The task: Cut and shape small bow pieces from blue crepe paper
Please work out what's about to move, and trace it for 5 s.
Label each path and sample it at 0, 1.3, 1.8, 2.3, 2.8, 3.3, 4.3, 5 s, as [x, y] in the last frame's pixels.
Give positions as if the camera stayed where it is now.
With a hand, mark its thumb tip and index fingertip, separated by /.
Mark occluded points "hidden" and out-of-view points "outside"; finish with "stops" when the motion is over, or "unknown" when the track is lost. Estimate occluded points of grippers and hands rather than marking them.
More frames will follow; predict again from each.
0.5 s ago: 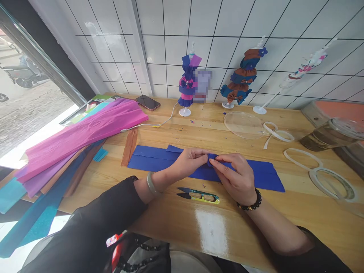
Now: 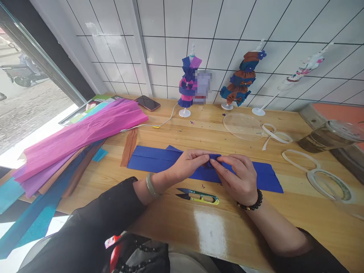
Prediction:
left hand: [214, 157]/[221, 160] [211, 157]/[213, 163] [216, 165]/[216, 164] [217, 165]/[216, 165] [218, 169]/[219, 171] [218, 168]/[218, 172] [212, 167]/[214, 163] [211, 165]/[213, 161]
right hand: [219, 167]/[210, 162] [216, 163]/[216, 153] [219, 159]/[217, 158] [216, 159]/[214, 156] [217, 158]/[215, 157] [220, 157]/[218, 156] [217, 156]/[212, 153] [218, 157]/[214, 149]

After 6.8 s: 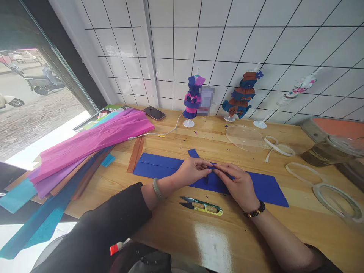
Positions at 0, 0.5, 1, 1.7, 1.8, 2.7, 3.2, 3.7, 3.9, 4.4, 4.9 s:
left hand: [213, 172]/[214, 166] [212, 171]/[214, 169] [212, 172]/[213, 169] [214, 172]/[214, 169] [214, 170]/[214, 168] [218, 174]/[216, 167] [217, 171]/[216, 175] [218, 171]/[213, 177] [219, 173]/[214, 178] [217, 173]/[215, 174] [216, 168]/[217, 172]
right hand: [217, 172]/[212, 167] [217, 172]/[212, 169] [217, 171]/[215, 172] [217, 172]/[215, 170] [217, 172]/[214, 167] [220, 167]/[221, 167] [220, 167]/[220, 168] [218, 168]/[216, 166] [219, 167]/[217, 166] [219, 169]/[218, 167] [217, 175]/[211, 170]

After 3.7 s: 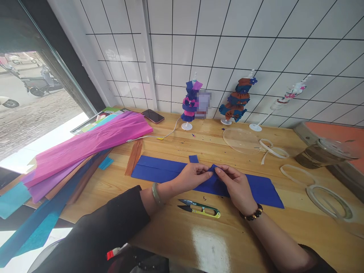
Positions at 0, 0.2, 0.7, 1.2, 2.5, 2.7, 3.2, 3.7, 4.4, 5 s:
left hand: [215, 174]/[211, 180] [216, 176]/[211, 181] [214, 176]/[213, 177] [213, 170]/[214, 174] [219, 177]/[219, 173] [217, 175]/[214, 169] [213, 172]/[216, 173] [214, 174]/[216, 172] [210, 171]/[218, 167] [213, 174]/[213, 169]
right hand: [216, 170]/[214, 168] [216, 170]/[215, 168] [216, 172]/[215, 169] [214, 177]/[209, 172] [223, 168]/[221, 165] [220, 169]/[218, 166] [219, 169]/[216, 168] [215, 173]/[214, 170] [216, 172]/[214, 167] [215, 174]/[213, 170]

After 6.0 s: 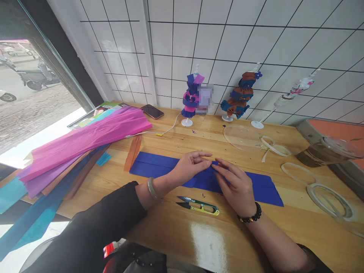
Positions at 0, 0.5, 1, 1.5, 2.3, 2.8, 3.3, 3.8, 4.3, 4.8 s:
narrow blue crepe paper strip: [212, 168] [211, 168] [211, 171] [209, 169] [208, 166] [210, 169] [210, 170] [199, 186] stops
left hand: [212, 164]/[213, 156] [210, 165]/[212, 152] [211, 166]/[212, 152] [208, 165]/[208, 147] [213, 169]/[212, 156] [215, 168]/[213, 157] [216, 173]/[216, 177] [215, 178]/[209, 173] [215, 177]/[214, 170] [214, 178]/[212, 173]
right hand: [218, 174]/[211, 167] [222, 167]/[217, 161] [216, 169]/[212, 166] [214, 169]/[210, 169] [216, 168]/[215, 166] [216, 168]/[216, 169] [217, 167]/[218, 169] [217, 167]/[214, 162] [214, 170]/[209, 164] [213, 171]/[208, 165]

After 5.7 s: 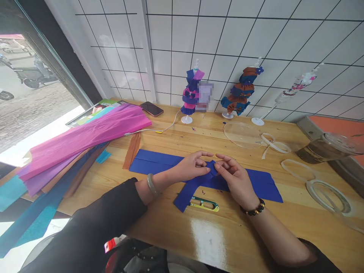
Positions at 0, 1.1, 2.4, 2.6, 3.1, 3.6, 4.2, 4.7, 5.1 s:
narrow blue crepe paper strip: [197, 180] [198, 178] [192, 168] [193, 169] [186, 164] [181, 164] [176, 165] [179, 170] [180, 170]
yellow and green thread snips: [200, 203] [200, 203] [200, 203] [200, 203] [200, 203] [192, 195] [206, 181] [213, 173] [214, 171]
left hand: [213, 171]/[214, 157] [213, 174]/[212, 170] [200, 170]/[207, 161] [204, 173]/[215, 160] [195, 160]/[193, 159] [190, 158]/[189, 158] [190, 153]/[189, 156] [199, 154]/[198, 154] [200, 156]/[201, 149]
right hand: [216, 165]/[216, 156] [219, 163]/[218, 156] [211, 170]/[213, 155] [214, 171]/[212, 155] [225, 161]/[235, 146] [194, 199]/[194, 198] [206, 178]/[205, 185] [213, 165]/[206, 174] [215, 163]/[208, 173]

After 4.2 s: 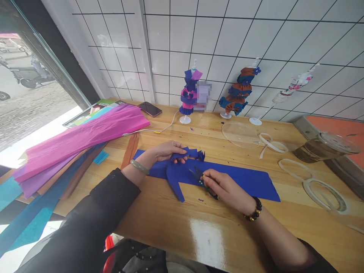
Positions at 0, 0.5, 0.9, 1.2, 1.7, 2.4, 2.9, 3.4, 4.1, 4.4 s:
narrow blue crepe paper strip: [174, 165] [177, 170] [178, 170] [178, 170] [180, 173] [181, 177] [181, 178] [181, 179] [178, 174] [166, 157]
yellow and green thread snips: [204, 181] [211, 173] [212, 170] [212, 170] [211, 172] [210, 171] [210, 172] [209, 173] [207, 185] [190, 195]
left hand: [188, 153]/[187, 156] [197, 154]/[196, 154] [198, 156]/[200, 149] [197, 152]/[198, 152] [199, 159]/[202, 145] [203, 165]/[201, 141] [203, 166]/[203, 142] [203, 167]/[203, 142] [192, 157]/[194, 137] [168, 138]/[169, 122]
right hand: [204, 178]/[204, 185] [211, 165]/[204, 174] [213, 163]/[206, 173] [212, 163]/[207, 174] [210, 163]/[206, 175] [209, 164]/[206, 175] [209, 165]/[207, 176] [207, 165]/[208, 176] [202, 176]/[201, 189] [192, 194]/[191, 194]

